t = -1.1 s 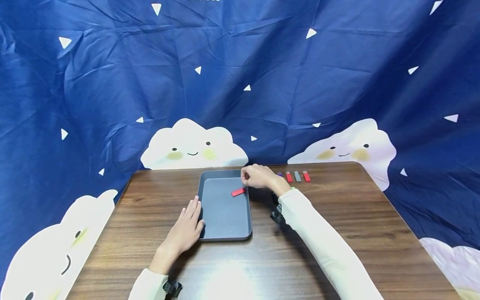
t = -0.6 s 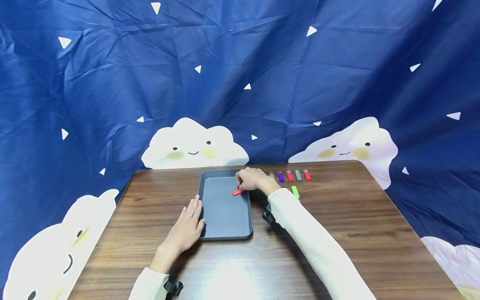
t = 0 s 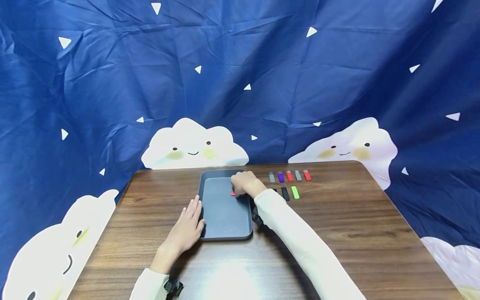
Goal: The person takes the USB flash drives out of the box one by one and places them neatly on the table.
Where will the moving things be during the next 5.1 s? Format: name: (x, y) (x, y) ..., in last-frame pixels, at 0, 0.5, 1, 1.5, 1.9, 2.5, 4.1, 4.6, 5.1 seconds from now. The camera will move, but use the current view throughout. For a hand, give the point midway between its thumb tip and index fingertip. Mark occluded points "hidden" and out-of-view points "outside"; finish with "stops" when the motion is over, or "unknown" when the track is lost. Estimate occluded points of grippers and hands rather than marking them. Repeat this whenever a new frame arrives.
red USB flash drive: (234, 194) (233, 198) (228, 194) (230, 194) (230, 194) (233, 193) (256, 189) (269, 189) (280, 189)
right hand: (242, 192) (234, 193) (232, 195) (235, 196) (235, 196) (238, 193) (259, 188) (271, 188) (283, 188)

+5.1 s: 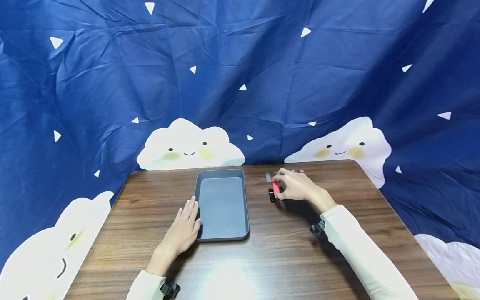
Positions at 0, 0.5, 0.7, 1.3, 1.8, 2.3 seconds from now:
red USB flash drive: (276, 189) (285, 189) (289, 189) (298, 190) (301, 192) (301, 192)
right hand: (279, 188) (288, 188) (291, 188) (301, 190) (304, 192) (304, 192)

